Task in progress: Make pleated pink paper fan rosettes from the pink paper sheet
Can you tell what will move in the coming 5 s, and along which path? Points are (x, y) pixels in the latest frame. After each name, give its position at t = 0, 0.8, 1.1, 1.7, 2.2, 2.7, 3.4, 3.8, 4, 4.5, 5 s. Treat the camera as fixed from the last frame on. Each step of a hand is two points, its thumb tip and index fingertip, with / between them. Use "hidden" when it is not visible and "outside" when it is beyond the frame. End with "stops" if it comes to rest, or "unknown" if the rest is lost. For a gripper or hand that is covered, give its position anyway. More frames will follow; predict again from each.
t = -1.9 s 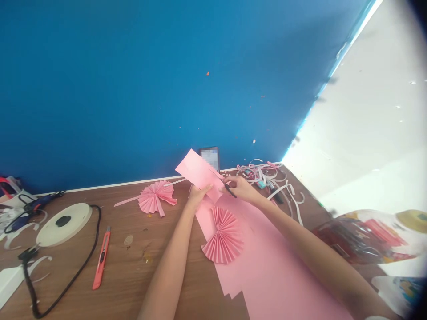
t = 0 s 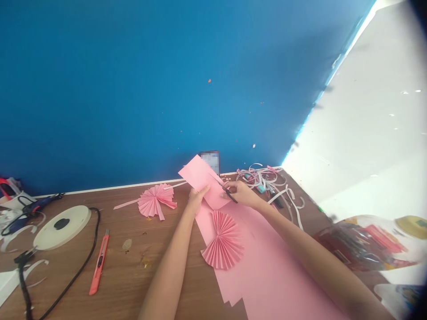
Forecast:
small pink paper rectangle: (204, 180) (207, 183) (208, 184) (208, 184) (208, 184) (208, 184) (211, 186) (212, 188) (213, 189) (215, 190) (202, 190)
left hand: (209, 187)/(207, 181) (212, 191)/(211, 182) (214, 192)/(212, 184) (212, 192)/(209, 183) (207, 187)/(207, 183) (208, 187)/(210, 183) (211, 190)/(212, 185) (213, 193)/(214, 185) (213, 192)/(215, 185) (217, 196)/(217, 186) (195, 184)/(198, 182)
right hand: (223, 196)/(224, 195) (221, 196)/(223, 194) (221, 196)/(223, 194) (221, 195)/(223, 194) (221, 195)/(221, 194) (221, 195)/(222, 194) (220, 194)/(220, 193) (220, 194)/(220, 193) (221, 194)/(221, 193) (221, 191)/(224, 192) (222, 189)/(221, 187)

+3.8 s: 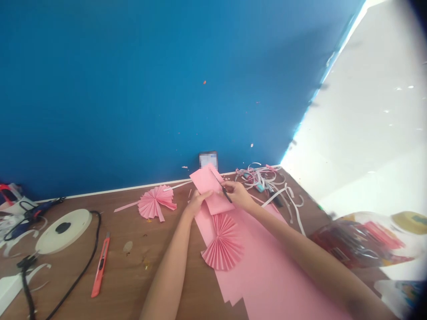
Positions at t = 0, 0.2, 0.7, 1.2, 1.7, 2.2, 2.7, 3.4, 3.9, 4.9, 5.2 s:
black-handled scissors: (224, 190) (225, 190) (225, 187) (225, 186) (236, 176) (231, 182) (234, 187) (236, 183) (239, 189) stops
small pink paper rectangle: (211, 188) (212, 189) (215, 190) (201, 191) (191, 190) (176, 183) (179, 190) (188, 196) (208, 194) (181, 167) (175, 169)
left hand: (212, 193)/(214, 186) (212, 193)/(214, 186) (216, 197)/(217, 186) (195, 185)/(198, 182) (179, 183)/(186, 177) (175, 186)/(175, 190) (173, 188)/(177, 192) (180, 184)/(186, 184) (196, 184)/(200, 179) (187, 186)/(182, 191) (193, 185)/(191, 183)
right hand: (219, 194)/(219, 193) (220, 194)/(220, 193) (220, 191)/(223, 192) (221, 189)/(221, 187) (230, 179)/(236, 172) (230, 182)/(233, 182) (237, 190)/(238, 183) (245, 190)/(239, 187) (229, 193)/(220, 187) (227, 196)/(226, 201) (225, 197)/(226, 202)

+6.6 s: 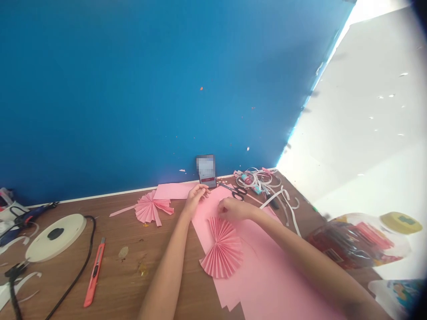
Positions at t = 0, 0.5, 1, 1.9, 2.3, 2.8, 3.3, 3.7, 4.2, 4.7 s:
pleated pink paper fan: (222, 248) (223, 250) (225, 254) (223, 251) (221, 218) (219, 215) (219, 196) (220, 193) (227, 202) (226, 203)
left hand: (205, 190)/(208, 189) (205, 190)/(207, 189) (205, 190)/(208, 190) (205, 190)/(208, 190) (213, 195)/(218, 193) (220, 204)/(223, 201) (212, 194)/(212, 191) (203, 187)/(206, 190) (211, 192)/(209, 198) (209, 191)/(207, 199)
right hand: (224, 217)/(226, 221) (224, 219)/(224, 223) (219, 220)/(221, 223) (220, 218)/(222, 220) (228, 193)/(229, 197) (228, 189)/(226, 193) (225, 185)/(227, 190) (228, 188)/(226, 185) (231, 183)/(230, 183) (233, 180)/(233, 182)

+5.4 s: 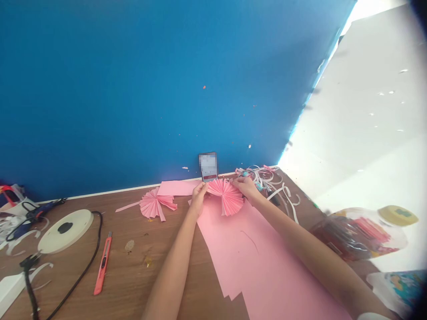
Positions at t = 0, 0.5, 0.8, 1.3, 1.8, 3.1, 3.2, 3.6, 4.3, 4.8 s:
pleated pink paper fan: (225, 196) (221, 193) (222, 192) (222, 192) (223, 195) (230, 198) (230, 198) (226, 207) (212, 212) (214, 215)
left hand: (208, 184)/(208, 190) (204, 183)/(205, 188) (205, 183)/(206, 187) (205, 183)/(206, 185) (208, 184)/(211, 187) (216, 187)/(220, 188) (215, 186)/(220, 188) (211, 186)/(218, 191) (216, 188)/(217, 188) (211, 190)/(212, 184)
right hand: (231, 180)/(233, 186) (237, 173)/(238, 181) (239, 170)/(236, 178) (238, 177)/(237, 178) (238, 176)/(237, 180) (242, 180)/(243, 177) (236, 181)/(238, 178) (225, 190)/(226, 193) (220, 201)/(219, 201) (223, 203)/(219, 203)

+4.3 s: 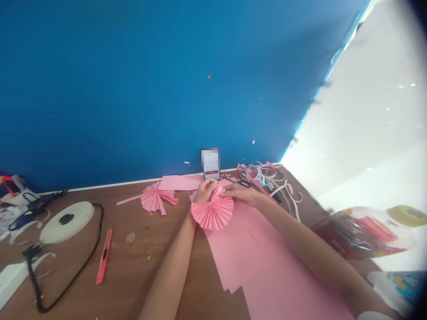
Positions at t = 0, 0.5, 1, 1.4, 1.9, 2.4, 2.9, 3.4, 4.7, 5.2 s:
black-handled scissors: (242, 183) (242, 183) (242, 183) (242, 183) (242, 183) (239, 183) (237, 182) (236, 182) (240, 179) (242, 170)
small pink paper rectangle: (181, 182) (181, 182) (181, 182) (181, 182) (181, 182) (181, 182) (181, 182) (181, 182) (189, 174) (205, 187)
pleated pink paper fan: (213, 207) (215, 211) (219, 210) (217, 209) (220, 208) (227, 210) (225, 208) (224, 212) stops
left hand: (217, 183)/(218, 184) (212, 185)/(214, 179) (214, 182)/(220, 186) (213, 182)/(219, 186) (216, 183)/(219, 185) (205, 178)/(218, 186) (219, 184)/(218, 183) (211, 183)/(210, 183) (177, 169)/(175, 167) (197, 172)/(198, 171)
right hand: (222, 196)/(221, 196) (225, 198)/(221, 199) (224, 196)/(222, 196) (225, 197)/(222, 197) (225, 192)/(225, 193) (225, 192)/(225, 192) (227, 188)/(228, 192) (242, 185)/(237, 182) (243, 183)/(240, 172) (238, 169)/(238, 169)

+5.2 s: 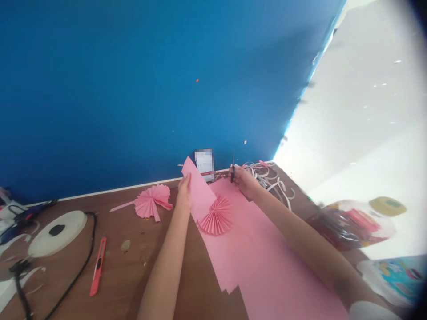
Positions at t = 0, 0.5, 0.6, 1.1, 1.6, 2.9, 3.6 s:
black-handled scissors: (233, 172) (237, 170) (234, 170) (220, 184) (222, 178) (223, 175) (224, 175)
small pink paper rectangle: (199, 190) (199, 189) (201, 189) (210, 190) (212, 185) (200, 172) (205, 165)
left hand: (191, 175)/(192, 174) (198, 179)/(198, 177) (200, 180)/(199, 177) (209, 186)/(205, 177) (208, 186)/(199, 177) (206, 183)/(196, 168) (207, 183)/(207, 184)
right hand: (231, 170)/(231, 170) (232, 167)/(233, 169) (230, 170)/(232, 167) (216, 190)/(218, 181) (221, 184)/(222, 177) (220, 182)/(219, 176) (223, 180)/(223, 173)

